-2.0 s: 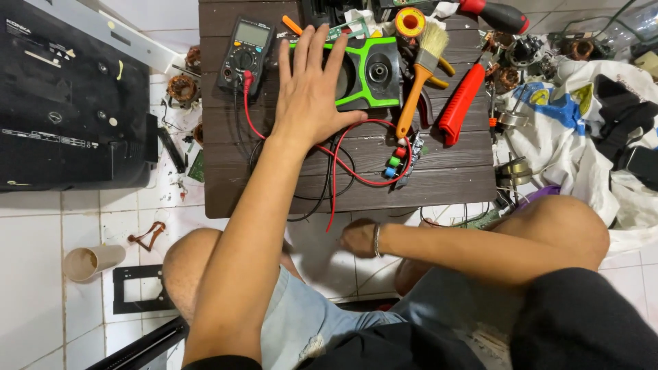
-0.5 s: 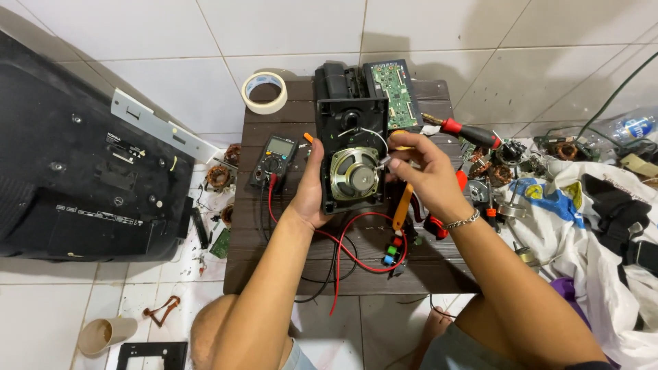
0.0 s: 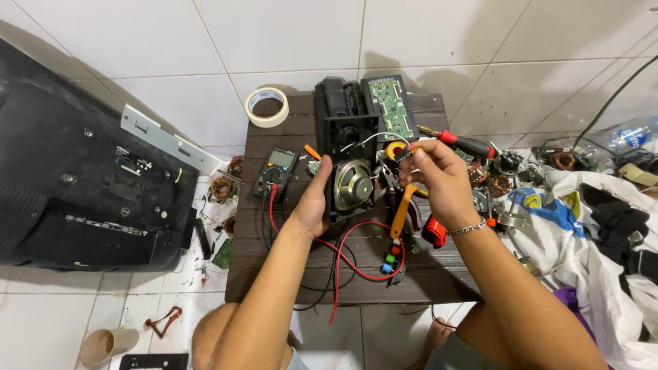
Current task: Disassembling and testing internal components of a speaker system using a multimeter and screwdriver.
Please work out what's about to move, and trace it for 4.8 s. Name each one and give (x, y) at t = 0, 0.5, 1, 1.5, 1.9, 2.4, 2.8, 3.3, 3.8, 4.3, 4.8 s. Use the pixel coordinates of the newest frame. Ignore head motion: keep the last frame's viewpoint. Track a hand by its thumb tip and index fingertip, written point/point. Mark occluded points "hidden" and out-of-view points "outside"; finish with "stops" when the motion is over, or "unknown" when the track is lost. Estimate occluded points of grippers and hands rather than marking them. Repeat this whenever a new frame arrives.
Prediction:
black and green speaker panel with driver: (351, 168) (359, 175) (359, 179) (352, 175) (349, 173) (319, 161) (278, 142) (252, 139) (267, 147) stops
orange-handled paintbrush: (405, 202) (405, 202) (405, 202) (405, 202) (405, 202) (405, 202) (405, 202) (375, 185) (359, 213) stops
left hand: (321, 152)/(362, 160) (335, 159)/(371, 174) (339, 161)/(373, 173) (324, 152)/(369, 163) (321, 154)/(360, 163) (284, 143)/(327, 139) (232, 135)/(277, 116) (201, 135)/(250, 112) (219, 133)/(280, 119) stops
right hand: (417, 152)/(408, 146) (409, 161)/(402, 142) (408, 159)/(397, 151) (402, 165)/(395, 156) (378, 187)/(372, 173) (436, 156)/(433, 145) (419, 197)/(415, 177) (407, 184)/(403, 167) (356, 169)/(347, 148) (349, 175)/(354, 161) (353, 170)/(350, 168)

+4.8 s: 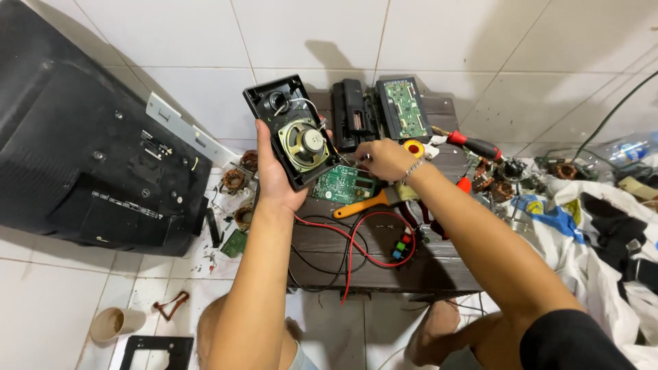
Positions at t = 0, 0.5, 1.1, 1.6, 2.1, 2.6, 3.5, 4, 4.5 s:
black and green speaker panel with driver: (292, 132) (304, 137) (356, 143) (357, 142) (357, 142) (357, 144) (356, 146) (359, 148) (358, 137)
small red-handled screwdriver: (356, 160) (361, 154) (404, 135) (380, 156) (376, 158) (375, 161) hidden hidden hidden
left hand: (251, 117)/(305, 111) (261, 119)/(314, 108) (323, 124)/(365, 127) (325, 122)/(362, 129) (324, 120)/(362, 135) (327, 122)/(363, 137) (330, 129)/(365, 144) (329, 131)/(363, 145) (337, 122)/(363, 140)
right hand: (363, 163)/(360, 162) (359, 154)/(361, 139) (401, 137)/(404, 126) (378, 159)/(378, 150) (371, 164)/(370, 155) (371, 165)/(369, 157) (360, 157)/(367, 157) (358, 158)/(366, 161) (358, 158)/(361, 158)

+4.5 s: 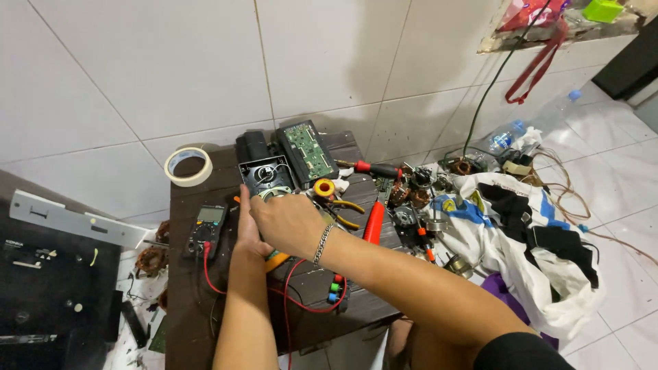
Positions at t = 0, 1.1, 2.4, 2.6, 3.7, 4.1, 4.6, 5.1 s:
left hand: (243, 180)/(277, 190) (236, 179)/(274, 185) (233, 191)/(275, 191) stops
right hand: (265, 215)/(268, 214) (279, 207)/(286, 202) (292, 224)/(302, 228) (287, 225)/(296, 225) (289, 224)/(303, 225) (288, 228)/(294, 226) (292, 222)/(304, 229) (291, 218)/(294, 226)

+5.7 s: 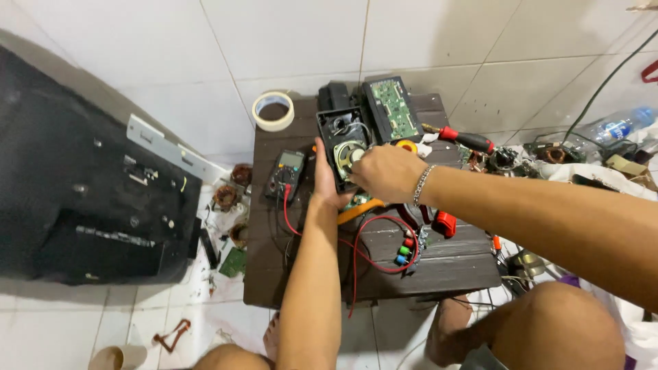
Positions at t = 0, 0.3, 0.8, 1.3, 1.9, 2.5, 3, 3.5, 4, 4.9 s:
right hand: (360, 171)/(370, 176) (368, 167)/(376, 186) (356, 181)/(366, 182) (365, 167)/(382, 172) (370, 174)/(372, 186) (362, 169)/(367, 171) (373, 164)/(374, 166) (362, 154)/(365, 146) (369, 151)/(381, 160) (368, 170)/(380, 178)

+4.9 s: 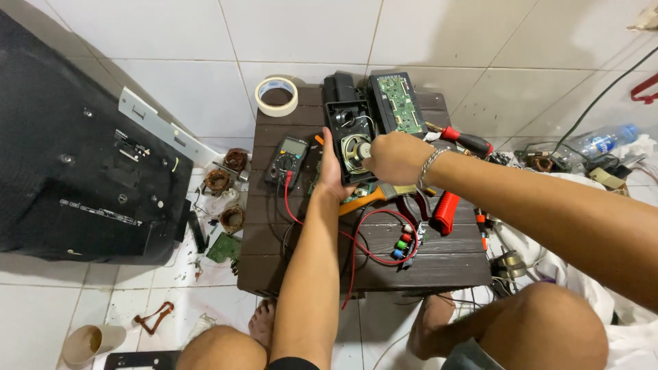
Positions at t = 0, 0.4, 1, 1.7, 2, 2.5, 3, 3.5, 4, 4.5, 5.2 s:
right hand: (373, 165)/(384, 173) (366, 169)/(363, 165) (368, 160)/(372, 154) (366, 156)/(364, 145) (363, 148)/(366, 139) (372, 150)/(370, 141) (369, 154)/(365, 147) (368, 156)/(371, 158) (376, 161)/(374, 160) (356, 160)/(365, 168) (357, 162)/(365, 168)

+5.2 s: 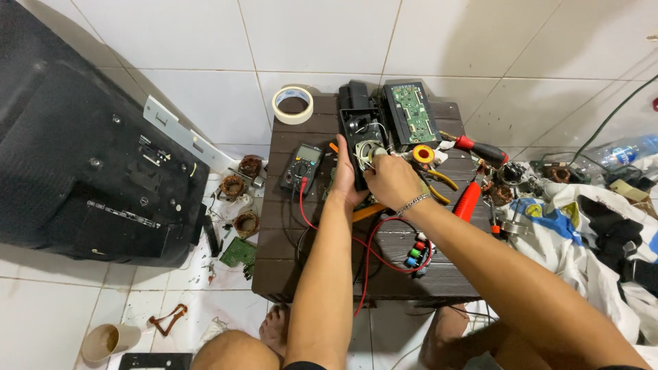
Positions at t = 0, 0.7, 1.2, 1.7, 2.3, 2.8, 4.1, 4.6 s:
small red-handled screwdriver: hidden hidden hidden hidden hidden (308, 77) (417, 140) (419, 142)
left hand: (333, 135)/(373, 141) (333, 131)/(376, 141) (333, 133)/(375, 142) (334, 133)/(377, 142) (333, 133)/(376, 142) (337, 112)/(362, 137) (331, 126)/(375, 133) (333, 129)/(374, 134)
right hand: (370, 171)/(378, 177) (370, 171)/(378, 179) (368, 172)/(376, 175) (368, 170)/(376, 175) (369, 172)/(378, 173) (316, 90)/(320, 90) (426, 147)/(432, 135) (414, 148)/(415, 139)

